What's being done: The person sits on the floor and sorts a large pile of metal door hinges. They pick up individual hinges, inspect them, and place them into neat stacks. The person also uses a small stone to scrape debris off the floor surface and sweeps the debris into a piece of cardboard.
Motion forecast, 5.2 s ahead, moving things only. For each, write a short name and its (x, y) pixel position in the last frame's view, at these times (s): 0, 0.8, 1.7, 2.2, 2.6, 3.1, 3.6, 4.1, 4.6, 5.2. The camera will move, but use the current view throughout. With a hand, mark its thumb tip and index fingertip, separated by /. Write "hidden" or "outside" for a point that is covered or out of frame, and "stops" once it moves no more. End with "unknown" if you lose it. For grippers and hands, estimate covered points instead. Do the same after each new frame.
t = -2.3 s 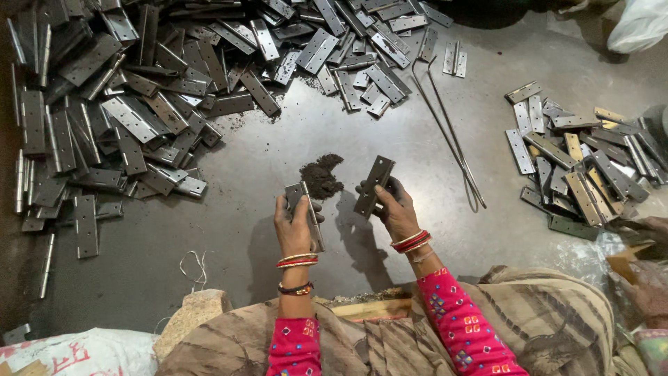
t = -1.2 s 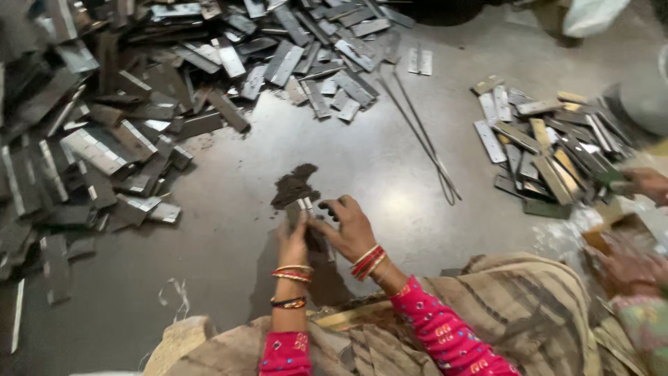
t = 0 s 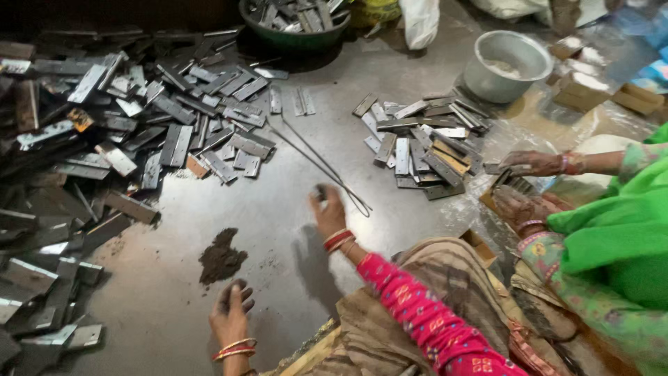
brown cardboard piece: hidden hidden hidden hidden outside (115, 335) (128, 339) (132, 338) (135, 332) (136, 331)
folded steel door hinge: (252, 143) (252, 143) (252, 143) (252, 143) (252, 143) (242, 137) (275, 152) (281, 198) (208, 226) (199, 262)
pile of dark debris: (221, 257) (221, 257) (221, 257) (221, 257) (221, 257) (221, 257) (221, 257) (221, 257) (221, 257) (210, 277)
left hand: (235, 286)/(238, 280) outside unknown
right hand: (312, 195)/(317, 188) (245, 297)/(247, 280) unknown

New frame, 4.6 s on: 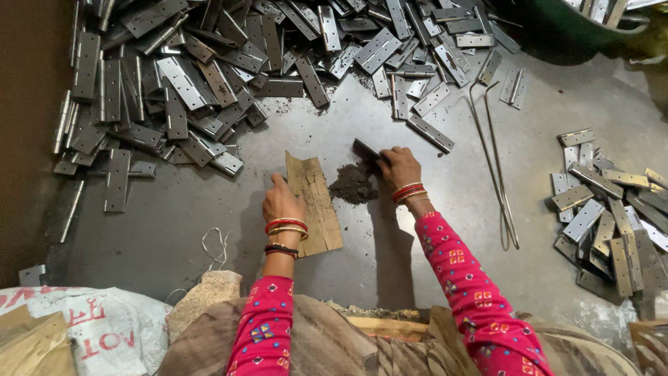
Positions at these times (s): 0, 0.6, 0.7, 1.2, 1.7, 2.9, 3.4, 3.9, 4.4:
brown cardboard piece: (313, 206) (315, 205) (315, 206) (317, 209) (308, 206) (300, 212) (305, 213) (302, 213) (299, 198)
folded steel door hinge: (369, 154) (346, 179) (348, 184) (393, 198) (328, 198) (350, 210) (335, 212) (339, 215) (390, 256)
pile of dark debris: (355, 183) (353, 198) (352, 199) (352, 203) (317, 201) (310, 211) (316, 210) (318, 208) (315, 179)
left hand: (300, 195)/(280, 183) (302, 194)/(282, 181) (303, 194)/(283, 181) (304, 197)/(289, 182) (296, 195)/(281, 183) (281, 196)/(270, 185) (283, 195)/(277, 187) (284, 202)/(274, 194) (281, 193)/(273, 182)
right hand: (380, 162)/(382, 156) (368, 177)/(357, 173) (371, 183)/(359, 178) (392, 201)/(400, 203) (330, 210)/(339, 211) (372, 213)/(365, 206) (339, 214)/(348, 217) (342, 226)/(350, 226) (391, 259)/(400, 257)

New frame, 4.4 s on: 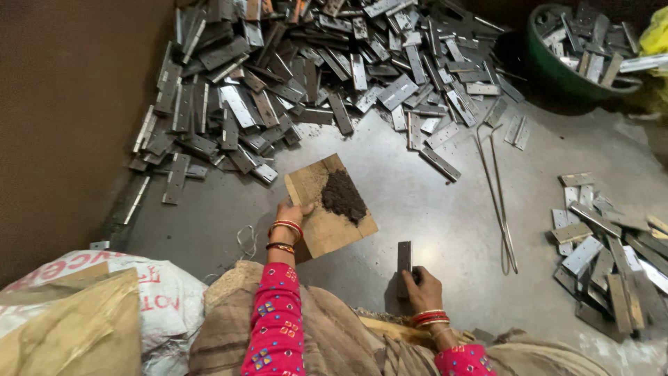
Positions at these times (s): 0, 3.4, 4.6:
long metal tongs: (497, 201) hidden (509, 192)
right hand: (405, 272)/(413, 272) (361, 287)/(372, 277) (509, 245)/(519, 244)

